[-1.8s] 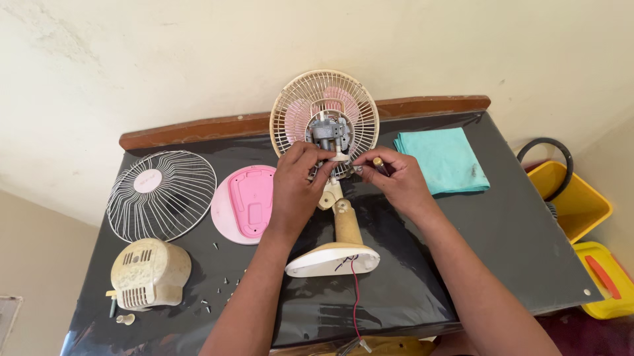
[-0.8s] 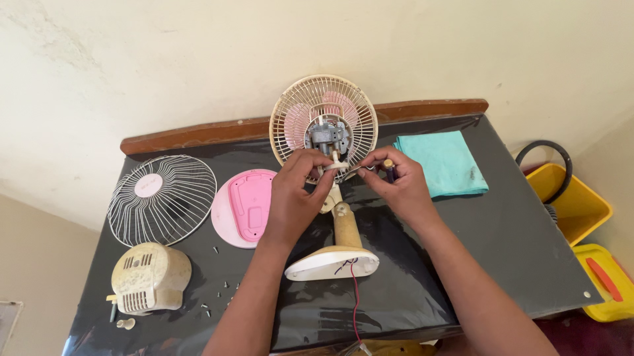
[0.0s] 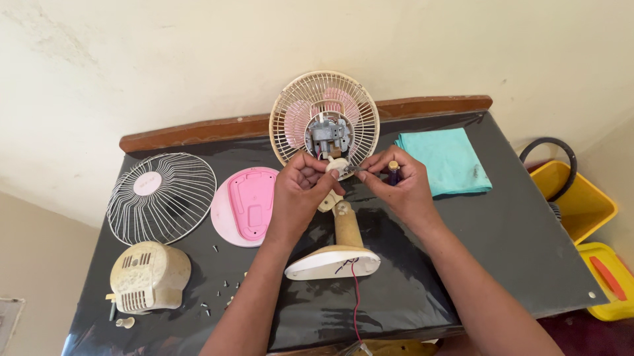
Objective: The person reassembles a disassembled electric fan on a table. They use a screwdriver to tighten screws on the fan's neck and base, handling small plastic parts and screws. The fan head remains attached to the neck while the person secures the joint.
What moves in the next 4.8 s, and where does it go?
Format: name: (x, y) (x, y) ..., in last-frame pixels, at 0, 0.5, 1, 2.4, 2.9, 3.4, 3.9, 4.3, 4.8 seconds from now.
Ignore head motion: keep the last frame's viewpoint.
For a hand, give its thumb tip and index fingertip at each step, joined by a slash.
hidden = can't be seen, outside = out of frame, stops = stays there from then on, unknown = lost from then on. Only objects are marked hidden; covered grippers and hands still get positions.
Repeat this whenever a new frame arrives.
flat metal link arm: (352, 169) (351, 170) (349, 173) (348, 179) (350, 181) (352, 178) stops
left hand: (335, 171)/(325, 169) (337, 172)/(339, 158) (339, 175)/(338, 160) (335, 173)/(340, 164) (338, 174)/(342, 169) (342, 178)/(344, 170) (344, 182)/(347, 173) (341, 178)/(345, 166) (338, 174)/(343, 161)
right hand: (362, 175)/(375, 174) (364, 178)/(362, 169) (359, 181)/(358, 171) (357, 183)/(355, 177) (359, 185)/(357, 178) stops

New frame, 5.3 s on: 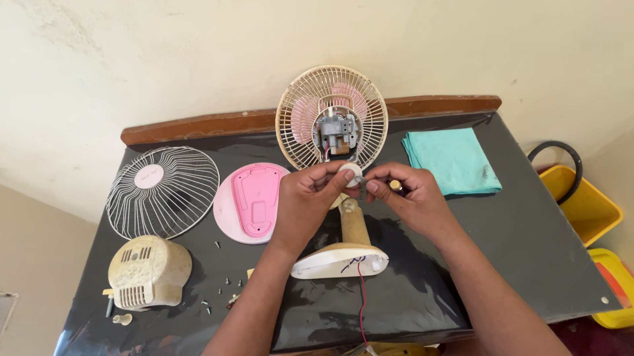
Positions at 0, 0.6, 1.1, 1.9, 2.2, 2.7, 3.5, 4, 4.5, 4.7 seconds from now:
white plastic gear wheel: (350, 174) (350, 173) (351, 174) (356, 179) (355, 179) (353, 181) (330, 169) (330, 169) (342, 173) (346, 175)
flat metal link arm: (362, 180) (362, 180) (365, 181) (367, 181) (367, 184) (365, 186) (358, 184) (358, 184) (366, 188) (370, 191)
purple-handled screwdriver: (395, 186) (401, 190) (405, 192) (405, 186) (408, 185) (405, 188) (421, 179) (420, 178) (453, 158) (468, 159)
left hand: (349, 175)/(354, 166) (350, 176)/(353, 162) (349, 177)/(353, 165) (359, 189)/(360, 172) (359, 188)/(359, 172) (360, 189)/(360, 173) (337, 174)/(337, 161) (338, 174)/(337, 161) (351, 181)/(347, 166) (354, 183)/(351, 168)
right hand: (370, 187)/(367, 184) (372, 187)/(372, 178) (376, 185)/(376, 176) (373, 187)/(371, 178) (374, 187)/(371, 180) (371, 191)/(369, 184) (389, 175)/(383, 172) (392, 181)/(384, 179) (437, 153)/(425, 146) (494, 129)/(466, 134)

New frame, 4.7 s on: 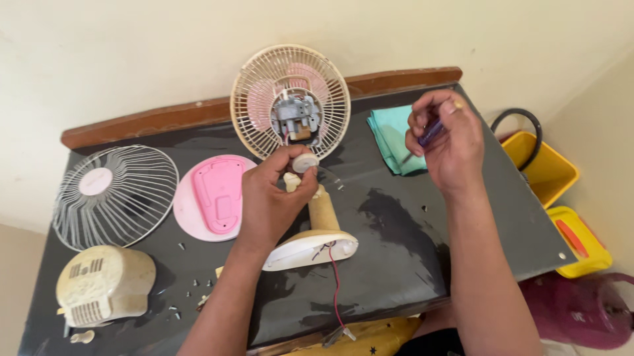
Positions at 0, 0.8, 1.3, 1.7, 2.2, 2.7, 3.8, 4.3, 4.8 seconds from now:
white plastic gear wheel: (305, 163) (237, 151) (111, 235) (92, 240) (107, 239) (106, 238) (149, 216) (244, 162) (261, 168)
flat metal link arm: (332, 177) (272, 163) (158, 233) (139, 232) (147, 232) (148, 231) (191, 212) (280, 168) (295, 175)
purple-handled screwdriver: (428, 134) (358, 141) (266, 212) (209, 257) (199, 271) (201, 269) (242, 217) (309, 128) (323, 132)
left hand: (314, 171)/(310, 155) (249, 159)/(241, 138) (128, 236)/(115, 220) (106, 239)/(94, 225) (121, 240)/(110, 228) (119, 241)/(109, 227) (158, 217)/(156, 203) (247, 164)/(254, 157) (262, 170)/(271, 169)
right hand: (451, 102)/(424, 108) (371, 137)/(370, 129) (287, 205)/(274, 189) (230, 258)/(218, 245) (220, 273)/(208, 261) (223, 270)/(211, 259) (268, 213)/(256, 198) (333, 122)/(329, 107) (344, 123)/(339, 112)

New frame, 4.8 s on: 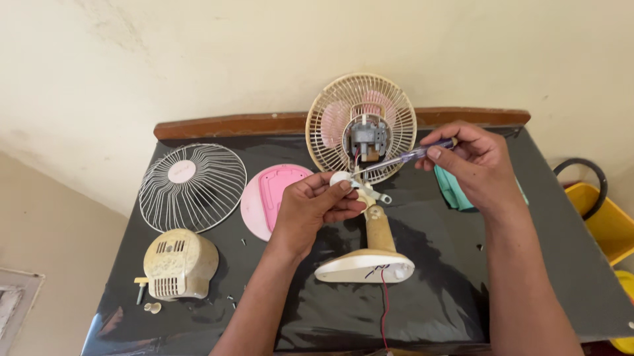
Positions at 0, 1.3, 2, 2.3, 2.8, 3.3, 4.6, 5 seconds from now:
flat metal link arm: (372, 193) (365, 199) stops
purple-handled screwdriver: (408, 157) (402, 166) stops
right hand: (432, 151)/(428, 141) (423, 157)/(419, 149) (421, 160)/(415, 152) (421, 161)/(416, 152) (421, 162)/(418, 153) (421, 163)/(417, 153) (416, 166)/(414, 156) (416, 166)/(414, 155)

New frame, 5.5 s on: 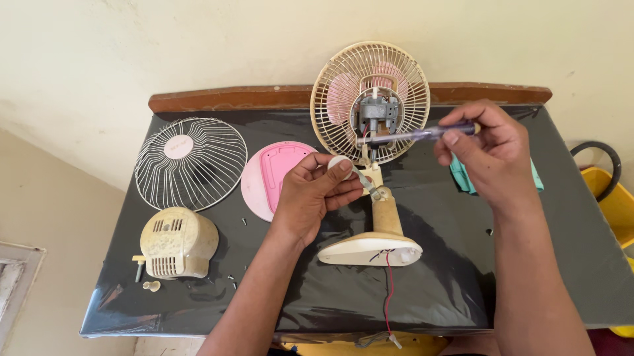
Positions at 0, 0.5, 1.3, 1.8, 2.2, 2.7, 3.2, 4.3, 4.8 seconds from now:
flat metal link arm: (365, 180) (367, 182) (368, 179) (366, 181) (359, 180) (355, 178) (353, 171) (357, 169) (354, 174)
purple-handled screwdriver: (421, 133) (419, 154) (412, 150) (416, 149) (414, 150) (417, 149) (416, 147) stops
left hand: (342, 164)/(344, 165) (340, 165)/(341, 167) (336, 161)/(344, 164) (342, 165)/(341, 163) (338, 162)/(340, 159) (344, 165)/(341, 154) (343, 174)/(336, 137) (336, 174)/(338, 143) (334, 177)/(338, 146)
right hand: (447, 134)/(449, 124) (433, 154)/(436, 146) (425, 149)/(429, 136) (427, 147)/(430, 135) (426, 153)/(427, 141) (430, 151)/(432, 138) (432, 148)/(438, 138) (439, 141)/(444, 131) (438, 139)/(444, 130)

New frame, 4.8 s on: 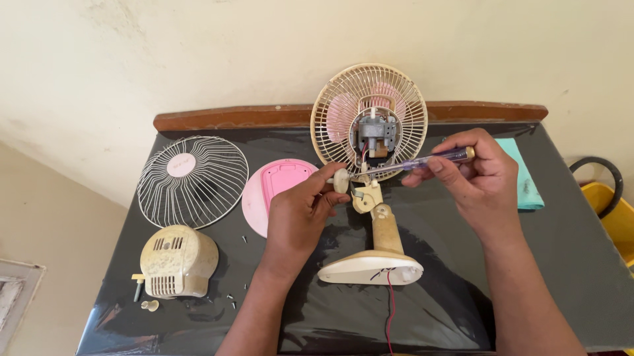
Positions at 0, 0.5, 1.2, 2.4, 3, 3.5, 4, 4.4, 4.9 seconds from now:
white plastic gear wheel: (341, 180) (339, 177) (315, 169) (293, 166) (304, 184) (304, 186) (304, 186) (300, 185) hidden
flat metal link arm: (355, 192) (347, 196) (335, 202) stops
purple-handled screwdriver: (415, 163) (417, 158) (396, 181) (351, 171) (342, 175) (339, 177) (338, 176) (340, 173) (366, 167)
left hand: (335, 195)/(339, 164) (334, 192)/(336, 162) (326, 180)/(313, 158) (302, 176)/(292, 152) (307, 188)/(308, 173) (309, 186)/(305, 178) (307, 187)/(303, 179) (303, 186)/(304, 176) (315, 207)/(323, 189)
right hand: (435, 159)/(441, 151) (436, 154)/(440, 149) (406, 180)/(413, 169) (362, 175)/(356, 165) (350, 190)/(345, 181) (345, 190)/(343, 181) (345, 190)/(341, 180) (351, 185)/(346, 174) (388, 177)/(381, 167)

